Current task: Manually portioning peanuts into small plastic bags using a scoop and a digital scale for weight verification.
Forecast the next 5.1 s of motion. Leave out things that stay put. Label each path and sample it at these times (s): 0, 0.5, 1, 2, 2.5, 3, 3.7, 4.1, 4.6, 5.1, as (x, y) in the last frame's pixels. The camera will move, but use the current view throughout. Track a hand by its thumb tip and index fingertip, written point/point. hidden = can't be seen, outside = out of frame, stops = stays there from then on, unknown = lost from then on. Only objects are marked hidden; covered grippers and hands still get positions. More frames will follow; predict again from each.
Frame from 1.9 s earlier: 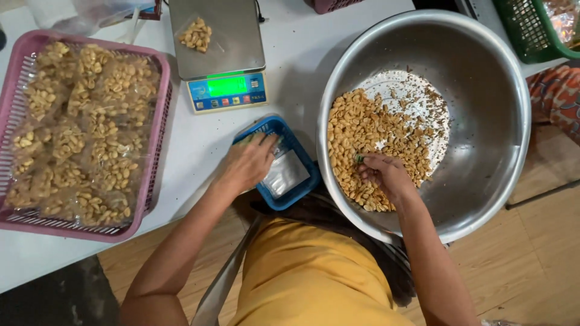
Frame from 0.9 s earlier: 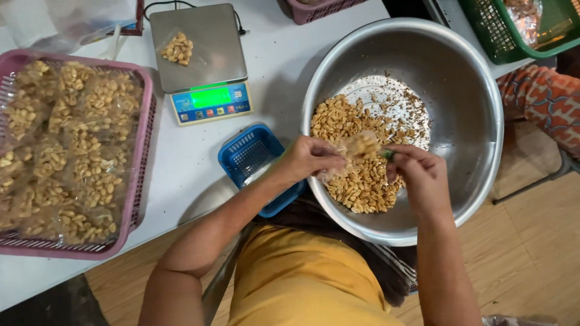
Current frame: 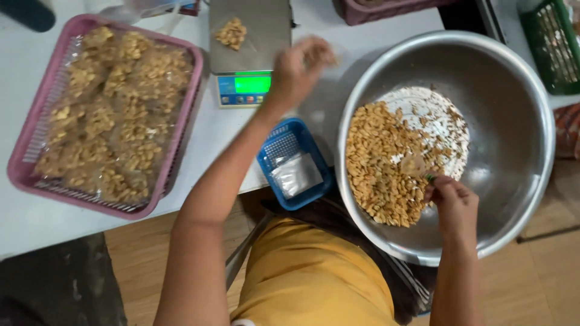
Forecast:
small clear scoop with green handle: (416, 168) (385, 172) (394, 177) (376, 162) (382, 171) (410, 163) (438, 159) (412, 171) (395, 178) (398, 185)
small clear peanut bag: (230, 34) (236, 28) (80, 115) hidden hidden hidden hidden hidden hidden hidden
small clear peanut bag: (328, 58) (277, 46) (277, 46) (277, 46) (277, 46) (277, 46) (277, 46) (277, 46) (288, 59) (386, 173)
small clear peanut bag: hidden hidden hidden (297, 147) (321, 153) (375, 159) (405, 173) (287, 31) (234, 32) (234, 32)
left hand: (330, 59)/(330, 58) (231, 33)/(233, 31) (83, 127)/(77, 116) (298, 150)/(305, 145) (304, 157)/(305, 143) (371, 171)/(370, 163) (393, 179)/(397, 172) (286, 30)/(288, 31) (279, 38)/(282, 39) (387, 159)/(394, 152)
right hand: (437, 182)/(429, 183) (397, 188)/(392, 181) (413, 191)/(406, 183) (394, 170)/(384, 166) (388, 185)/(385, 178) (437, 178)/(428, 170) (466, 183)/(459, 170) (434, 189)/(425, 183) (417, 191)/(408, 184) (417, 196)/(412, 190)

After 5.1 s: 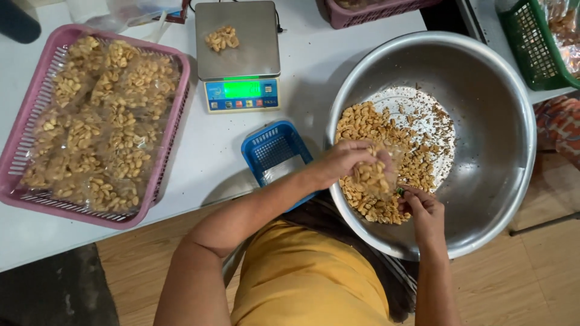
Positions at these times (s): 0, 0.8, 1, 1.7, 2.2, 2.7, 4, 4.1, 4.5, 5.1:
small clear scoop with green handle: (390, 184) (388, 186) (388, 186) (388, 184) (388, 182) (390, 183) (391, 166) (396, 165) (431, 159) (383, 180)
small clear peanut bag: (376, 172) (382, 206) (374, 234) (400, 222) hidden hidden hidden hidden hidden hidden
small clear peanut bag: hidden hidden hidden hidden hidden hidden (373, 176) (375, 174) (377, 173) (257, 41)
left hand: (376, 159)/(383, 151) (390, 175)/(395, 186) (381, 207)/(391, 215) (408, 202)/(407, 204) (270, 153)/(279, 151) (237, 158)/(232, 138) (373, 181)/(371, 164) (378, 181)/(380, 159) (378, 167)/(380, 168) (223, 53)/(224, 39)
right hand: (408, 194)/(403, 188) (406, 198)/(400, 199) (403, 192)/(400, 187) (412, 191)/(409, 190) (406, 191)/(403, 192) (400, 188)/(397, 186) (414, 187)/(410, 174) (411, 189)/(408, 176) (447, 186)/(444, 173) (397, 195)/(392, 187)

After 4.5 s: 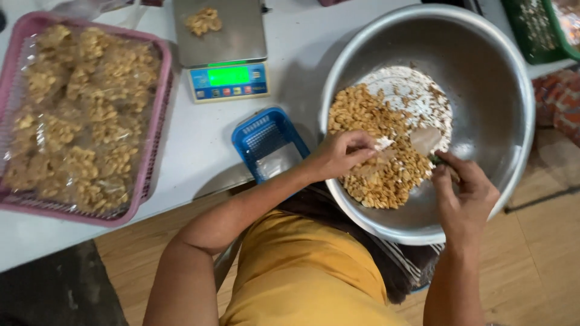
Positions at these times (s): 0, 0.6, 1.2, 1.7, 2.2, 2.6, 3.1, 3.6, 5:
small clear scoop with green handle: (426, 141) (378, 165) (374, 169) (374, 170) (374, 172) (393, 165) (369, 182) (395, 156) (392, 160)
small clear peanut bag: (203, 22) (203, 22) (342, 143) (371, 181) (45, 162) hidden hidden hidden hidden
small clear peanut bag: (372, 158) (241, 23) stops
small clear peanut bag: hidden hidden hidden hidden hidden hidden hidden (352, 155) (377, 162)
left hand: (372, 152)/(374, 152) (207, 38)/(207, 22) (338, 140)/(347, 123) (379, 152)/(376, 169) (77, 188)/(65, 164) (246, 159)/(232, 137) (272, 144)/(270, 148) (351, 164)/(347, 159) (378, 171)/(388, 143)
right hand: (442, 168)/(439, 155) (393, 179)/(387, 171) (385, 184)/(383, 174) (383, 188)/(385, 184) (391, 187)/(384, 176) (403, 183)/(402, 177) (381, 192)/(375, 188) (422, 171)/(412, 164) (412, 177)/(402, 172)

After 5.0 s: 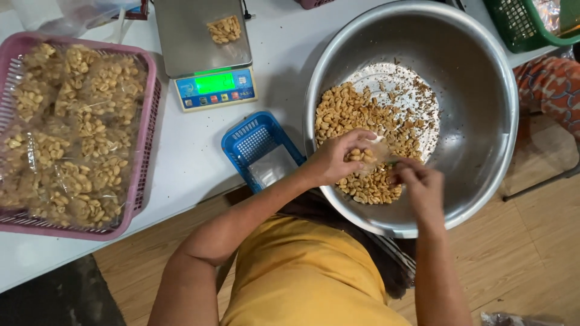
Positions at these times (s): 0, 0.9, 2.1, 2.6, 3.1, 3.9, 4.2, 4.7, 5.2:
small clear scoop with green handle: (381, 154) (401, 157) (383, 168) (383, 165) (395, 128) (366, 145) (386, 135) (386, 132) (391, 135)
small clear peanut bag: (224, 30) hidden (361, 171) hidden hidden hidden hidden hidden hidden
small clear peanut bag: (364, 157) (257, 20) (182, 29) stops
small clear peanut bag: hidden hidden hidden hidden hidden (326, 145) (342, 140) (370, 146) (363, 153)
left hand: (367, 166)/(374, 138) (252, 24)/(258, 22) (368, 147)/(371, 156) (89, 146)/(68, 121) (266, 152)/(253, 137) (321, 148)/(317, 151) (345, 144)/(344, 139) (364, 160)/(368, 138) (361, 167)/(369, 141)
right hand: (402, 170)/(392, 166) (414, 175)/(409, 165) (393, 180)/(392, 173) (398, 176)/(394, 171) (403, 144)/(400, 142) (393, 153)/(382, 152) (417, 146)/(404, 138) (406, 153)/(403, 141) (421, 150)/(410, 140)

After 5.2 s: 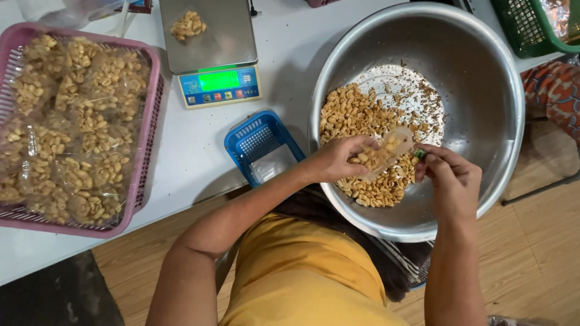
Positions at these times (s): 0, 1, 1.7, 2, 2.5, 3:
small clear scoop with green handle: (399, 141) (386, 158) (410, 147) (362, 166) (376, 153) (391, 145)
small clear peanut bag: (370, 158) (233, 29) stops
small clear peanut bag: hidden hidden hidden hidden (332, 146) (373, 155)
left hand: (367, 172)/(376, 146) (179, 24)/(179, 25) (277, 159)/(264, 141) (270, 151)/(265, 154) (334, 158)/(329, 157) (365, 171)/(375, 150)
right hand: (429, 157)/(418, 147) (407, 170)/(401, 165) (410, 164)/(411, 156) (368, 179)/(362, 174) (405, 164)/(396, 163) (407, 171)/(404, 159)

